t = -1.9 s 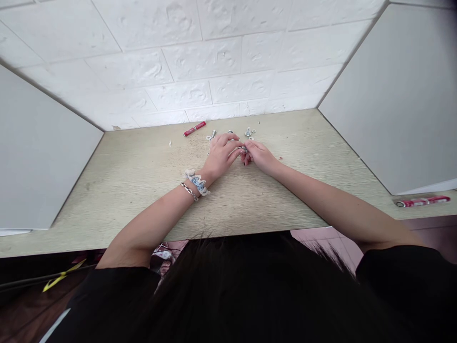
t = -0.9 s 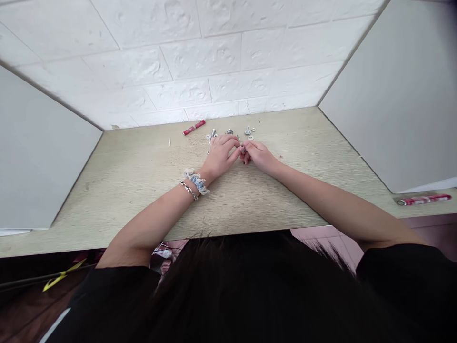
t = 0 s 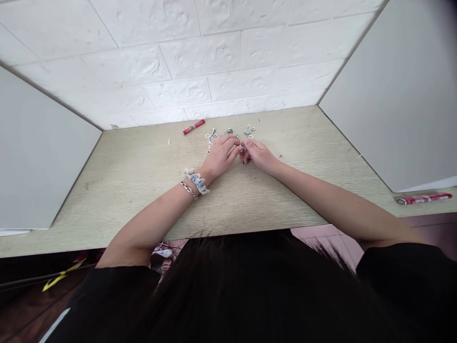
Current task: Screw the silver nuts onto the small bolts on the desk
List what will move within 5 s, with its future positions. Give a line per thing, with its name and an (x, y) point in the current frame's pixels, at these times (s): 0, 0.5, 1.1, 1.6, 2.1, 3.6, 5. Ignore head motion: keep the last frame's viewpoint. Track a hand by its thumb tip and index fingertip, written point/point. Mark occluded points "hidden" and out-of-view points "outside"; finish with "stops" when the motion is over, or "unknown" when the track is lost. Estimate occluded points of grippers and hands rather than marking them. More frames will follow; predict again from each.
left hand: (241, 146)/(241, 147) (242, 146)/(241, 148) (242, 145)/(238, 152) (243, 145)/(235, 157) (242, 145)/(238, 156) (241, 147)/(237, 158) (231, 145)/(240, 145)
right hand: (239, 137)/(240, 151) (239, 135)/(242, 151) (240, 137)/(242, 151) (236, 143)/(243, 149) (239, 145)/(242, 148) (239, 147)/(244, 150) (232, 169)/(237, 166)

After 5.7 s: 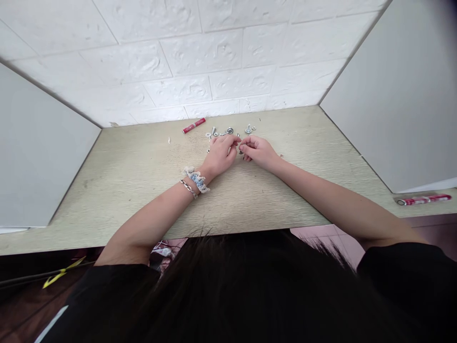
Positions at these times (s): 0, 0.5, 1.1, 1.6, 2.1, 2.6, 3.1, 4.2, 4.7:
left hand: (233, 146)/(240, 144) (244, 150)/(239, 147) stops
right hand: (237, 148)/(240, 148) (235, 144)/(240, 147) (240, 142)/(242, 139) (239, 134)/(240, 149) (240, 140)/(243, 146) (240, 140)/(243, 141) (242, 131)/(243, 150) (242, 133)/(236, 150) (240, 143)/(240, 149)

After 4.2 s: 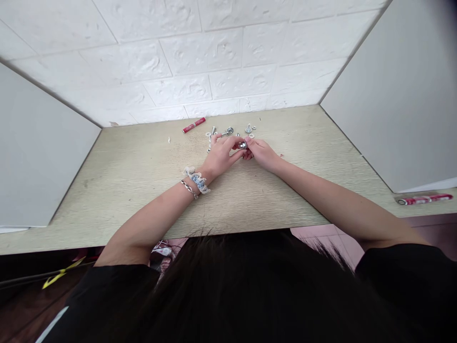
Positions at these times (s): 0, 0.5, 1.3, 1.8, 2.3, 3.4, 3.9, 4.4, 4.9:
left hand: (243, 150)/(243, 144) (242, 150)/(241, 145) (241, 146)/(239, 145) (242, 148)/(242, 145) (240, 147)/(243, 142) (238, 150)/(239, 153) stops
right hand: (242, 133)/(236, 150) (240, 143)/(240, 149) (240, 147)/(240, 150) (240, 146)/(238, 148) (238, 146)/(236, 148) (241, 138)/(244, 148) (237, 140)/(245, 153) (240, 144)/(246, 152) (241, 147)/(244, 152)

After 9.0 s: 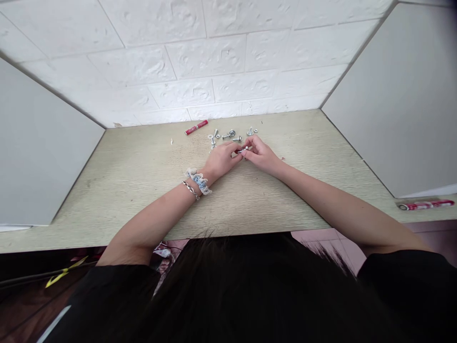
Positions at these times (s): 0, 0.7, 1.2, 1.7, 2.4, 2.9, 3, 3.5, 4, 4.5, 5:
right hand: (239, 152)/(245, 149) (243, 155)/(245, 149) (242, 146)/(247, 155) (243, 141)/(247, 153) (243, 147)/(246, 152) (241, 143)/(246, 149) (243, 141)/(248, 153) (245, 140)/(248, 156) (244, 141)/(248, 150) (247, 137)/(249, 154) (243, 146)/(248, 145)

